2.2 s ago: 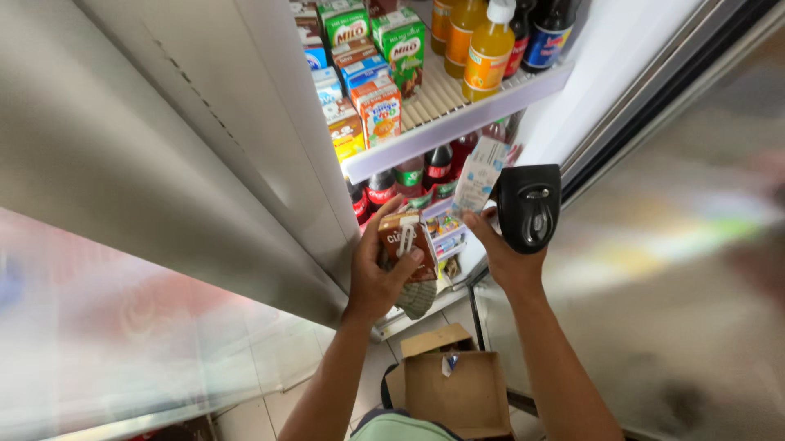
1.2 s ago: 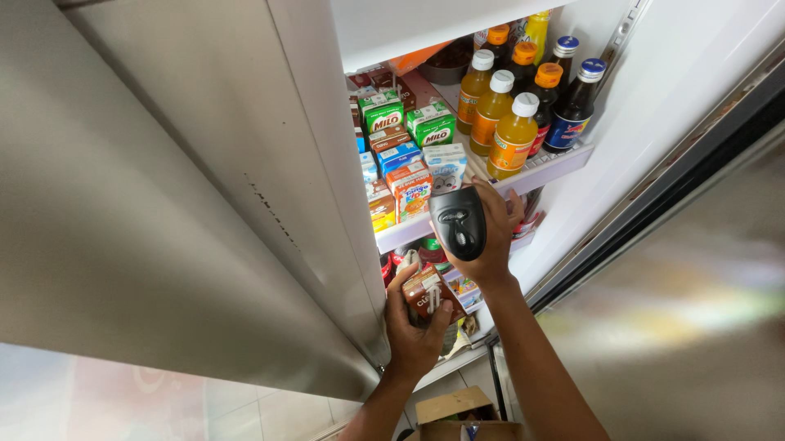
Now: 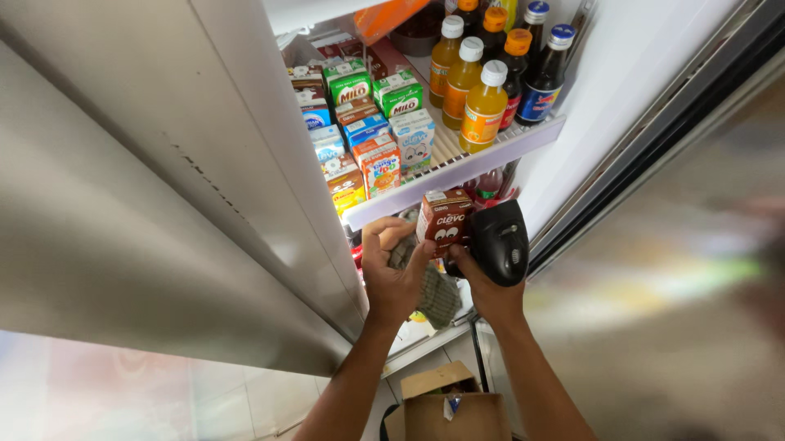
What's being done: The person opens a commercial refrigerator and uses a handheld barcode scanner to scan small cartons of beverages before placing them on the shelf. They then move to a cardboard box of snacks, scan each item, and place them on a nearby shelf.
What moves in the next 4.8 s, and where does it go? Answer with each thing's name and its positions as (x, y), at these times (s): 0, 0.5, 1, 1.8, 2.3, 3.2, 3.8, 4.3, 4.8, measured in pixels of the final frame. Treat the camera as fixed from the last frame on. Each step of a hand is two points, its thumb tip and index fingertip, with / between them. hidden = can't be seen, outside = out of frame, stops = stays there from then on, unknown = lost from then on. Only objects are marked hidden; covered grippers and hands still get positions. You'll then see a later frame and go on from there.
black barcode scanner: (499, 243) (465, 195) (449, 186) (454, 192) (442, 236) (410, 231) (405, 235) (409, 229) (413, 223)
brown Clevo milk carton: (444, 222) (431, 157) (425, 136) (428, 145) (426, 144) (426, 144) (426, 144) (420, 142) (416, 137)
grey-green checked cloth: (433, 289) (409, 229) (415, 261) (424, 310) (437, 321) (415, 296) (420, 295) (415, 300) (417, 303)
left hand: (432, 241)/(406, 224) (426, 209)/(413, 182) (431, 215)/(414, 170) (439, 233)/(409, 190) (466, 268)/(457, 240) (436, 239)/(426, 196) (433, 240)/(430, 209) (430, 234)/(426, 202) (430, 236)/(428, 203)
right hand: (456, 248)/(466, 230) (439, 203)/(454, 180) (438, 201)/(443, 161) (439, 214)/(443, 167) (433, 283)/(446, 227) (377, 120)/(377, 85) (416, 130)/(421, 80) (418, 164)/(429, 145) (416, 156)/(427, 141)

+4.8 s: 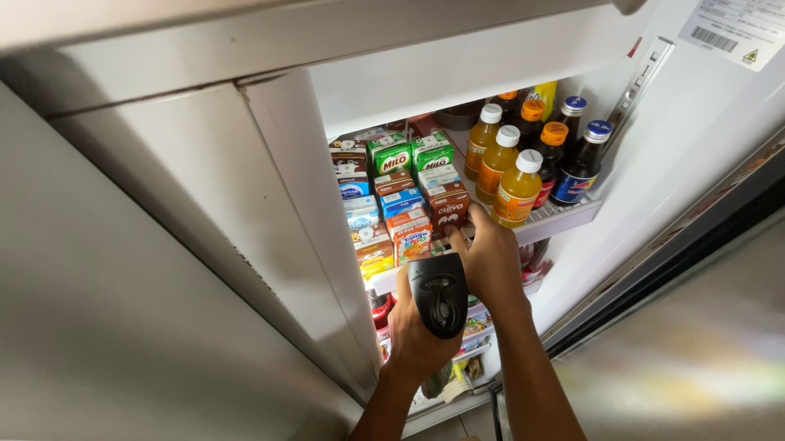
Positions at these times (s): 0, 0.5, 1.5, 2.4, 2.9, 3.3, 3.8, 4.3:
black barcode scanner: (439, 294) (433, 293) outside outside outside outside outside outside
grey-green checked cloth: (435, 380) (441, 381) outside outside outside outside outside outside
glass refrigerator door: (687, 355) (687, 355) (687, 355) (687, 355) (687, 355) (687, 355) (687, 355) outside
left hand: (455, 308)/(455, 276) (461, 318)/(453, 289) outside outside outside outside outside outside
right hand: (448, 227)/(460, 214) (459, 245)/(459, 235) outside outside outside outside outside outside

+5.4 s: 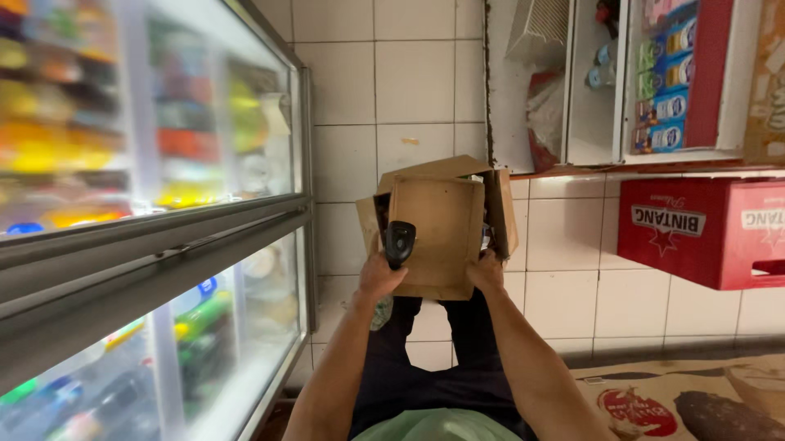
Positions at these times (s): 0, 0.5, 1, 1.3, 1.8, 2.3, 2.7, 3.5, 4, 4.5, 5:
black barcode scanner: (399, 243) (429, 229) (617, 307) (753, 350) outside outside outside outside (627, 269) (464, 238) outside
grey-green checked cloth: (381, 312) (422, 305) (527, 331) (661, 394) outside outside outside outside (520, 283) (451, 266) (451, 257)
empty shallow cardboard tray: (434, 235) (477, 212) (700, 309) outside outside outside outside outside stops
cardboard box of snacks: (439, 220) (439, 220) (439, 220) (439, 220) (439, 220) (439, 220) (439, 220) (439, 220) (439, 220) (451, 236) (438, 230)
left hand: (407, 269)/(402, 252) (439, 262)/(425, 225) (609, 339)/(609, 312) (740, 378)/(731, 339) outside outside outside outside (509, 282)/(497, 267) (474, 288)/(462, 285) (444, 262)/(434, 266)
right hand: (467, 259)/(487, 252) (514, 254)/(533, 227) (665, 371)/(671, 362) (763, 395)/(767, 385) outside outside outside outside (620, 285)/(619, 274) (468, 254)/(467, 231) (448, 181)/(442, 174)

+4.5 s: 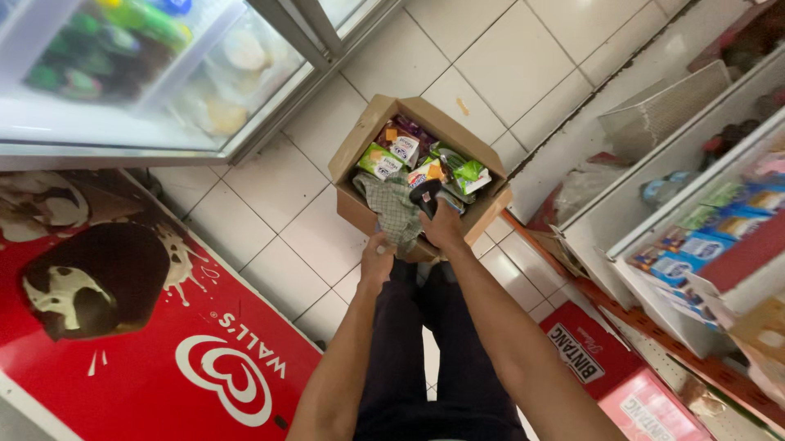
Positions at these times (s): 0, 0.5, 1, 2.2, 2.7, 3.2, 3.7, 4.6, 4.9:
black barcode scanner: (426, 198) outside outside outside outside outside outside outside outside
grey-green checked cloth: (392, 211) (395, 211) (389, 255) outside outside outside outside stops
cardboard box of snacks: (420, 179) (420, 182) (413, 211) (597, 434) outside outside outside outside outside
green Gery Malkist cracker pack: (470, 176) (470, 176) (470, 176) (470, 176) (470, 176) (470, 176) (470, 176) outside outside
left hand: (392, 244)/(385, 235) (389, 211)/(378, 208) (376, 256)/(371, 246) outside outside outside outside outside outside
right hand: (416, 212)/(433, 198) (460, 149)/(460, 141) (468, 185)/(467, 178) outside outside outside outside outside outside

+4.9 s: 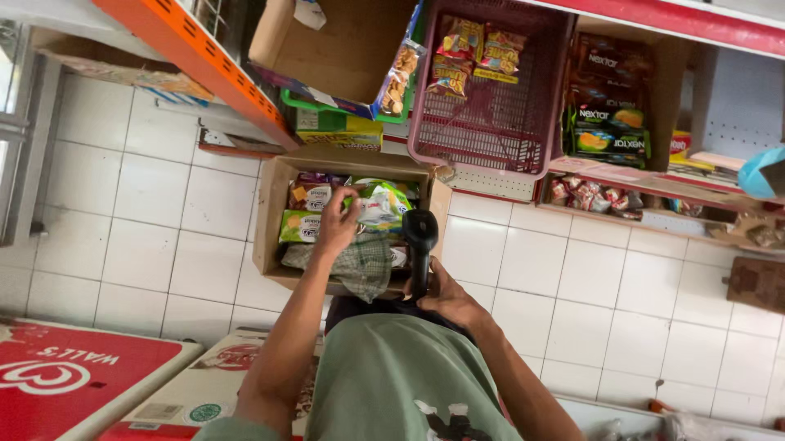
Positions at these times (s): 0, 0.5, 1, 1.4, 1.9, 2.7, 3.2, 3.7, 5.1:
black barcode scanner: (420, 241) (455, 244) (489, 284) (482, 280) (474, 279) (527, 268) (624, 305) outside outside
green Gery Malkist cracker pack: (381, 205) (393, 248) (443, 271) (437, 250) (415, 236) (501, 274) (638, 290) outside outside
left hand: (360, 202)/(358, 199) (392, 228)/(400, 218) (426, 274)/(434, 244) (418, 280)/(422, 229) (436, 264)/(404, 232) (467, 282)/(497, 286) (618, 337)/(663, 318) outside outside
right hand: (424, 305)/(416, 265) (429, 270)/(429, 254) (448, 308)/(466, 286) (466, 305)/(473, 304) (468, 304)/(467, 304) (540, 280)/(524, 264) (612, 317)/(632, 300) outside outside

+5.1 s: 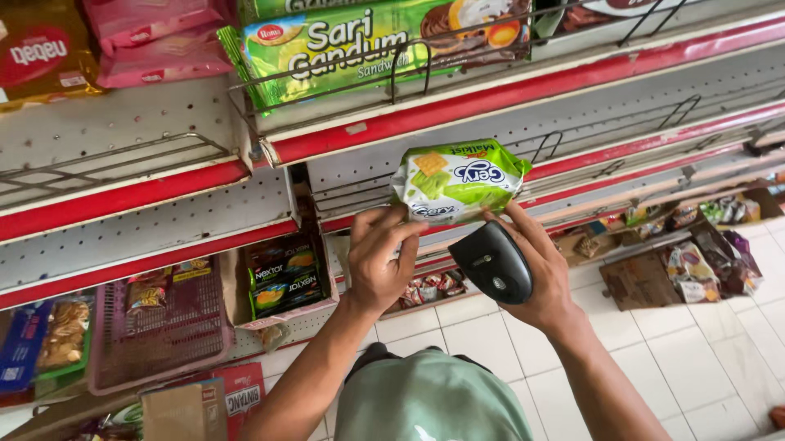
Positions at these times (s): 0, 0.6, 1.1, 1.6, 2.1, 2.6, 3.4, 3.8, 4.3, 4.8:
black barcode scanner: (493, 262) (476, 186) (469, 180) (457, 256) (336, 359) (228, 438) (183, 432) outside outside outside
green Gery Malkist cracker pack: (461, 180) (479, 135) (469, 137) (469, 137) hidden hidden hidden hidden hidden hidden
left hand: (414, 230)/(420, 219) (444, 184)/(452, 158) (451, 186)/(441, 153) (420, 234)/(418, 225) (262, 437)/(267, 437) outside outside outside outside outside
right hand: (486, 268)/(490, 214) (504, 210)/(507, 154) (504, 204)/(497, 143) (456, 269)/(460, 244) (300, 423)/(308, 411) outside outside outside outside outside

